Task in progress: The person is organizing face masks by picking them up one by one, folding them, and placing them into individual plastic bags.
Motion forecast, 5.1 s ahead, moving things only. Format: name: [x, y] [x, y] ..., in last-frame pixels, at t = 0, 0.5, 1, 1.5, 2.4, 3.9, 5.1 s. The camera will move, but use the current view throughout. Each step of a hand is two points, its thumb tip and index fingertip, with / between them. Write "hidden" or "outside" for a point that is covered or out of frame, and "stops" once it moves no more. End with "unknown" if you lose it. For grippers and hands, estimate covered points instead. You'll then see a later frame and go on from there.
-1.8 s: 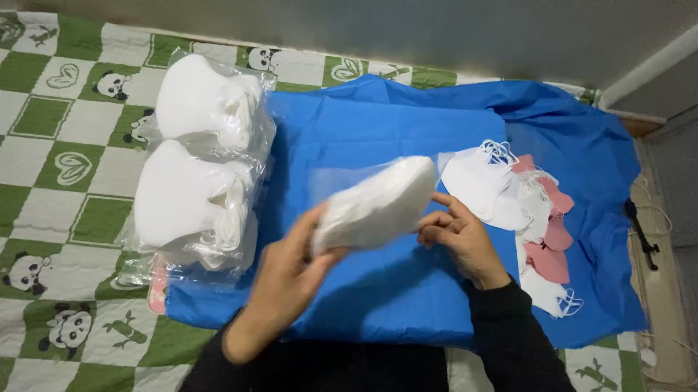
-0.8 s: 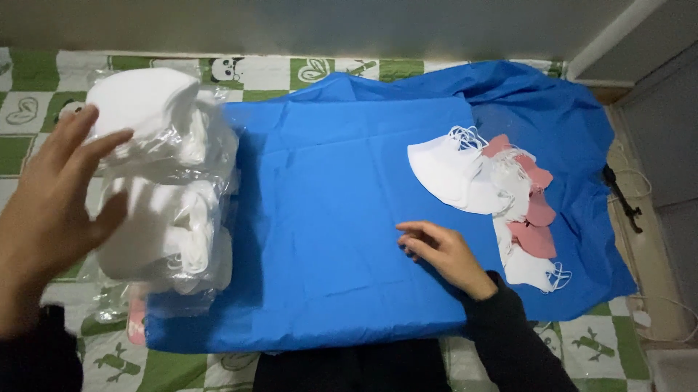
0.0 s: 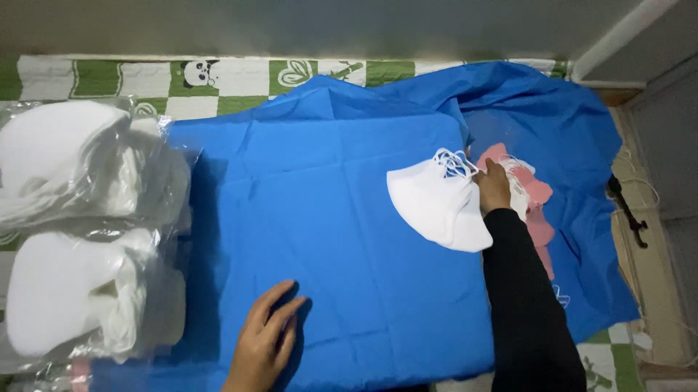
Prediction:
empty clear plastic bag: [491, 130] [484, 127] [507, 271] [491, 296] hidden hidden [497, 350]
stack of white masks: [479, 261] [479, 261] [479, 261] [479, 261] [475, 246] [425, 212] [398, 221]
left hand: [295, 325]/[302, 302] [289, 332]/[297, 318] [293, 317]/[296, 295] [295, 324]/[297, 302] [298, 322]/[300, 301] [301, 324]/[302, 301] [311, 249]/[319, 239]
right hand: [477, 174]/[487, 161] [478, 166]/[481, 144] [518, 299]/[520, 291] [496, 294]/[515, 271] [466, 256]/[471, 242] [415, 200]/[431, 178] [410, 202]/[429, 187]

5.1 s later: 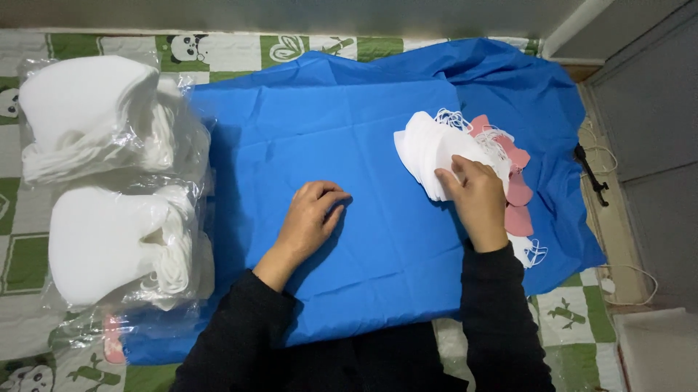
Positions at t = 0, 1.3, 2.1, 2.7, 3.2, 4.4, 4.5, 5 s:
white face mask: [467, 161] [501, 162] [352, 184] [350, 191] [350, 191] [350, 191] [350, 191] hidden
white face mask: hidden hidden hidden [456, 162] [467, 163] [353, 183] stops
left hand: [340, 206]/[348, 198] [346, 206]/[348, 189] [311, 181]/[312, 164] [318, 189]/[311, 171] [315, 191]/[312, 171] [306, 182]/[303, 165] [307, 183]/[306, 169] [312, 190]/[308, 173]
right hand: [436, 170]/[455, 158] [509, 175]/[502, 153] [374, 191]/[376, 165] [427, 169]/[453, 146] [451, 170]/[458, 151] [370, 196]/[372, 170] [367, 197]/[370, 170] [394, 183]/[399, 164]

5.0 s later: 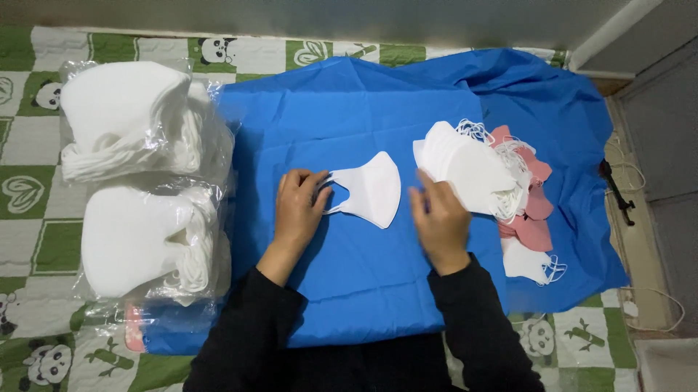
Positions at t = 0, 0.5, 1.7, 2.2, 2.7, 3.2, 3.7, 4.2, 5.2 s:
white face mask: hidden [474, 171] [477, 169] [491, 176] [527, 179] [535, 180] [485, 207] [378, 188] [384, 184]
left hand: [329, 191]/[326, 175] [328, 190]/[327, 175] [328, 193]/[328, 179] [327, 191]/[326, 176] [330, 192]/[330, 174] [341, 197]/[339, 178] [352, 217]/[342, 167] [328, 189]/[324, 166] [330, 189]/[331, 171]
right hand: [411, 188]/[418, 170] [439, 186]/[466, 160] [462, 186]/[456, 163] [496, 183]/[496, 158] [545, 197]/[559, 183] [541, 204]/[542, 178] [502, 232]/[531, 217] [403, 194]/[404, 171] [414, 191]/[418, 169]

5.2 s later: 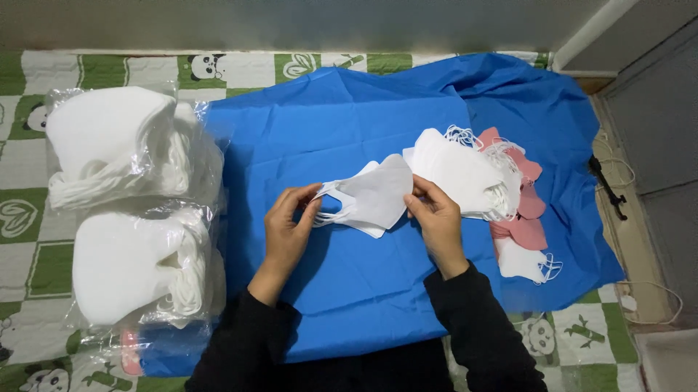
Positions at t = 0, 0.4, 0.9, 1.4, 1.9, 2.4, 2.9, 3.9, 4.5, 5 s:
white face mask: [374, 193] [363, 206] [323, 185] [355, 224] [361, 198] [357, 200] [359, 201] [357, 197] [357, 197] hidden
white face mask: hidden [376, 210] [470, 169] [464, 176] [464, 176] [464, 176] [464, 176] [458, 178] [390, 214] [355, 205]
left hand: [320, 200]/[321, 183] [336, 214]/[328, 188] [293, 193]/[294, 194] [327, 216]/[326, 212] [317, 200]/[312, 186] [307, 202]/[315, 189] [326, 201]/[333, 182] [325, 200]/[321, 179] [358, 236]/[326, 168] [315, 203]/[313, 195]
right hand: [405, 197]/[408, 175] [392, 213]/[392, 202] [498, 174]/[502, 167] [369, 230]/[379, 182] [392, 197]/[393, 172] [379, 201]/[391, 179] [377, 203]/[397, 182] [478, 188]/[514, 165] [433, 204]/[432, 195] [391, 192]/[390, 171]

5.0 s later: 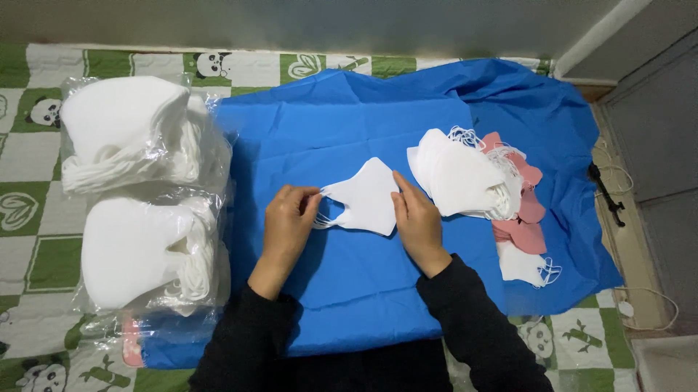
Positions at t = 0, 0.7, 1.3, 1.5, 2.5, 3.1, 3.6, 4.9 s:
white face mask: hidden [465, 173] [465, 173] [469, 170] [378, 190] [366, 196] [363, 194] [365, 203]
left hand: [320, 200]/[318, 192] [316, 194]/[319, 188] [323, 197]/[317, 182] [322, 197]/[318, 182] [336, 207]/[325, 167] [315, 203]/[317, 185] [320, 202]/[321, 186] [326, 203]/[318, 181]
right hand: [395, 191]/[395, 170] [389, 193]/[384, 177] [433, 183]/[455, 162] [444, 181]/[458, 162] [401, 201]/[399, 178] [388, 199]/[389, 174] [384, 199]/[381, 180] [437, 190]/[458, 170]

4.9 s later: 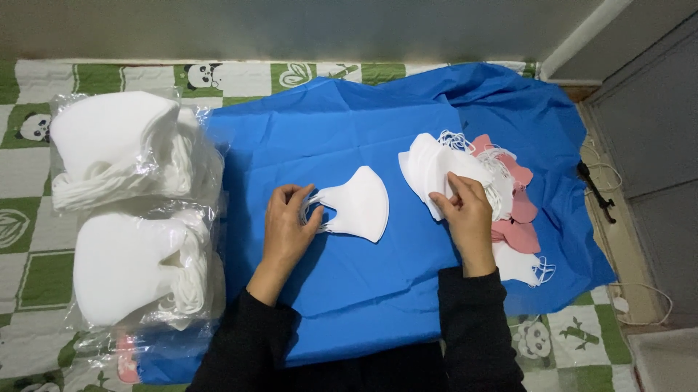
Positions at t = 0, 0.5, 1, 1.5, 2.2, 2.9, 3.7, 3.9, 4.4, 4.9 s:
white face mask: [464, 176] [476, 177] [370, 196] [356, 203] stops
white face mask: hidden hidden hidden [456, 179] [456, 179] [456, 179] [462, 175] [463, 175] [465, 177] [486, 179]
left hand: [320, 210]/[312, 189] [330, 208]/[316, 174] [326, 208]/[322, 188] [307, 209]/[313, 192] [318, 210]/[313, 189] [318, 210]/[312, 190] [318, 210]/[312, 190] [317, 209]/[312, 191] [318, 211]/[312, 191] [332, 209]/[315, 175]
right hand: [430, 194]/[450, 174] [503, 199]/[501, 185] [398, 207]/[401, 184] [383, 211]/[384, 188] [421, 195]/[430, 177] [427, 194]/[445, 170] [433, 191]/[450, 168] [445, 188]/[454, 169] [443, 191]/[454, 172] [506, 196]/[507, 180]

